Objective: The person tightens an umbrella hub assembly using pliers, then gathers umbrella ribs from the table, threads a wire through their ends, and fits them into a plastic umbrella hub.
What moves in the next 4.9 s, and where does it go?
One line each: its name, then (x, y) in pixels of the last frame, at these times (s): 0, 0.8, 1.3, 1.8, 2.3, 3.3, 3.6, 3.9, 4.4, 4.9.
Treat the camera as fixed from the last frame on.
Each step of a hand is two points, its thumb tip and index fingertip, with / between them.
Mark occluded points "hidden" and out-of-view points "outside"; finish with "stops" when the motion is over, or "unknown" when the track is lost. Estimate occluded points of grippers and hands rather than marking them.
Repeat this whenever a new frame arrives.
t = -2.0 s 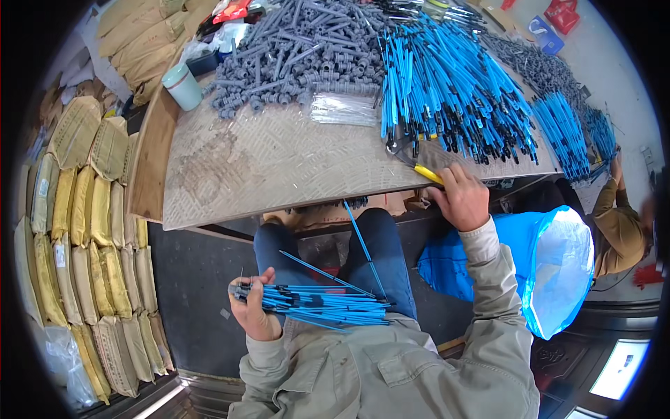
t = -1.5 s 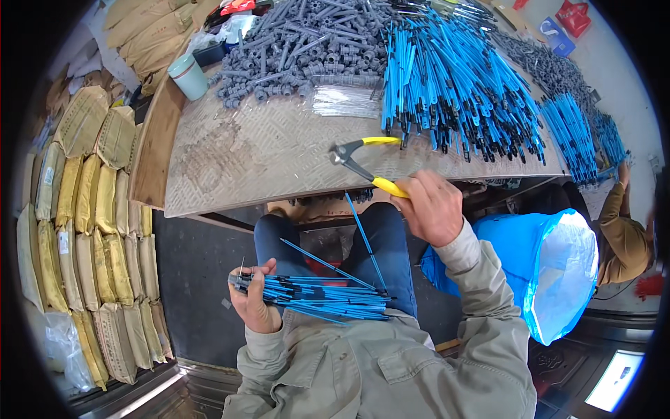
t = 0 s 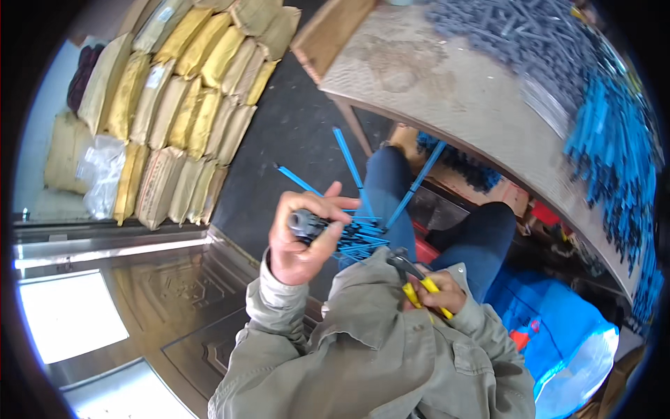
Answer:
yellow-handled pliers: (416, 281) (418, 169) (440, 220) (452, 234) (448, 247) (446, 206) (444, 216) (456, 270) (448, 277) (448, 269)
blue umbrella rib assembly: (345, 230) (364, 229) (366, 225) (377, 236) (373, 232) (371, 214) (372, 222) (379, 244) (377, 236) (375, 228)
left hand: (340, 226)/(325, 214) (383, 253)/(379, 234) (380, 244)/(375, 216) (383, 251)/(388, 225) (390, 250)/(386, 225) (387, 232)/(382, 210) (390, 242)/(385, 215) (402, 286)/(410, 240) unknown
right hand: (427, 310)/(419, 302) (394, 231)/(389, 211) (455, 226)/(448, 206) (465, 228)/(459, 208) (468, 244)/(461, 226) (445, 170)/(444, 173) (449, 209)/(459, 199) (479, 307)/(468, 277) (477, 296)/(456, 255) (476, 287)/(460, 240)

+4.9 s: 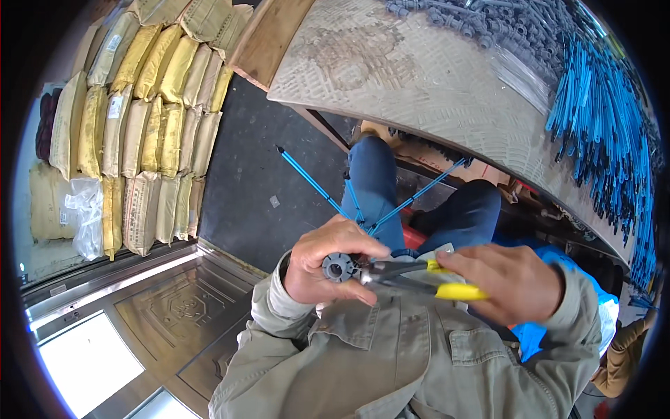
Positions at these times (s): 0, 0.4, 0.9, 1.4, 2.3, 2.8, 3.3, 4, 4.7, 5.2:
yellow-handled pliers: (429, 279) (428, 262) (433, 266) (440, 238) (397, 217) (419, 230) (414, 237) (416, 270) (416, 270) (424, 263)
blue umbrella rib assembly: (348, 246) (349, 243) (353, 237) (356, 232) (338, 245) (344, 247) (339, 241) (341, 253) (343, 245) (352, 247)
left hand: (367, 318)/(375, 252) (379, 310)/(385, 246) (380, 305)/(387, 238) (397, 290)/(385, 224) (367, 253)/(353, 233) (367, 257)/(358, 244) (362, 256)/(350, 237) (370, 314)/(373, 251) (368, 305)/(372, 245) (375, 303)/(379, 243)
right hand: (460, 292)/(440, 250) (468, 272)/(450, 235) (476, 284)/(450, 261) (455, 249)/(454, 215) (400, 228)/(397, 215) (425, 191)/(424, 182) (435, 232)/(442, 220) (442, 286)/(444, 251) (453, 291)/(438, 252) (466, 275)/(440, 253)

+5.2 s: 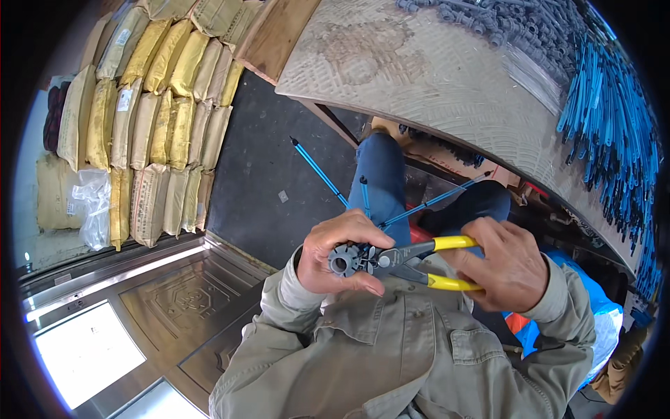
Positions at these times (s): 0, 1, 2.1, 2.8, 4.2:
yellow-handled pliers: (429, 264) (429, 236) (418, 246) (450, 240) (498, 99)
blue umbrella rib assembly: (356, 244) (350, 230) (357, 240) (370, 230) (331, 239)
left hand: (378, 303)/(384, 241) (391, 274)/(379, 222) (343, 284)/(363, 219) (386, 285)/(396, 217) (260, 182)/(273, 175)
right hand: (472, 277)/(446, 254) (448, 246)/(464, 233) (433, 258)/(427, 233) (488, 255)/(466, 229) (356, 247)/(323, 220)

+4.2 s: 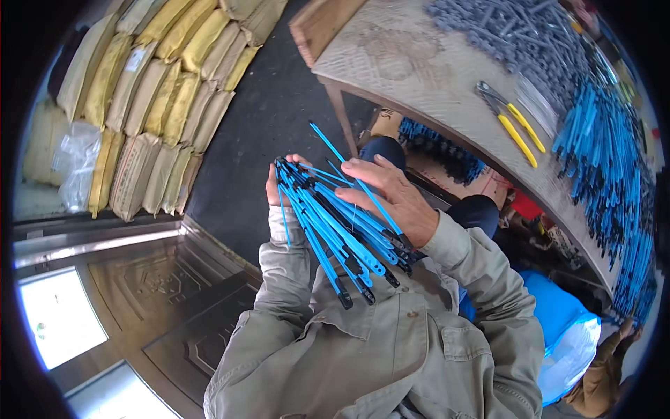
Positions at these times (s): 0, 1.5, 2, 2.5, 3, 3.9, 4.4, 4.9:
blue umbrella rib assembly: (337, 225) (398, 217) (416, 266) (405, 277) (408, 245) (431, 239) (423, 234) (431, 248)
grey plastic umbrella hub: hidden hidden hidden hidden hidden (525, 44) (463, 134) (450, 216)
left hand: (266, 162)/(282, 157) (380, 220)/(388, 190) (411, 274)/(405, 250) (404, 264)/(391, 259) (402, 262)/(396, 251) (421, 250)/(434, 233) (406, 239)/(421, 224) (419, 245)/(429, 229)
right hand: (368, 231)/(348, 195) (409, 224)/(416, 219) (419, 263)/(428, 249) (410, 277)/(421, 264) (423, 233)/(428, 223) (487, 36)/(486, 36) (483, 134)/(473, 122) (461, 214)/(442, 206)

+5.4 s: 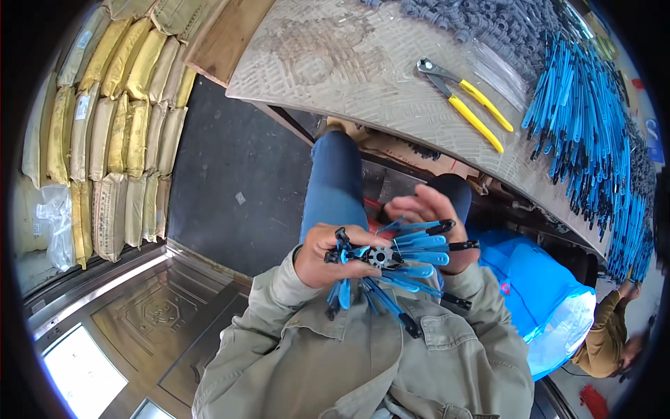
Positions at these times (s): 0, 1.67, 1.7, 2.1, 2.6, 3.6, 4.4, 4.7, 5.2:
blue umbrella rib assembly: (385, 267) (389, 270) (388, 271) (386, 275) (383, 282) (380, 296) (373, 300) (369, 308) (377, 271)
grey plastic umbrella hub: (381, 257) (381, 251) (381, 250) (385, 257) (383, 265) (383, 286) (378, 289) (372, 299) (385, 264)
left hand: (373, 272)/(385, 248) (387, 268)/(369, 247) (386, 268)/(369, 247) (375, 280)/(370, 254) (375, 283)/(368, 259) (349, 265)/(360, 255) (356, 298)/(355, 281) (352, 300)/(352, 286) (370, 230)/(371, 223)
right hand: (424, 241)/(412, 189) (391, 253)/(386, 236) (392, 253)/(386, 237) (393, 255)/(390, 242) (388, 266)/(385, 252) (386, 305)/(386, 271) (382, 308)/(386, 282) (379, 312)/(379, 286) (385, 285)/(384, 255)

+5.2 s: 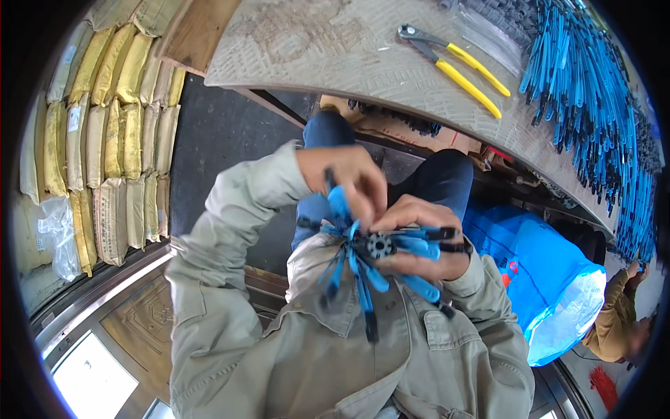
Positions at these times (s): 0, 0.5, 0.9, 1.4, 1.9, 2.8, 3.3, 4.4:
yellow-handled pliers: (450, 60) (450, 60) (450, 60) (450, 60) (450, 60) (451, 67) (433, 208) (404, 208)
blue umbrella rib assembly: (372, 253) (356, 209) (374, 216) (337, 228) (329, 269) (336, 206) (339, 224) (337, 227)
grey plastic umbrella hub: (379, 245) (356, 210) (377, 221) (338, 230) (326, 260) (331, 214) (332, 223) (331, 223)
left hand: (363, 210)/(363, 202) (360, 241)/(343, 198) (367, 238)/(372, 201) (351, 250)/(346, 208) (349, 287)/(341, 244) (354, 216)/(346, 203) (362, 241)/(359, 208) (365, 251)/(360, 204)
right hand: (380, 268)/(376, 236) (357, 230)/(367, 198) (368, 241)/(385, 211) (387, 270)/(380, 226) (343, 268)/(346, 257) (461, 92)/(476, 84) (446, 199)/(434, 188) (417, 190)/(413, 182)

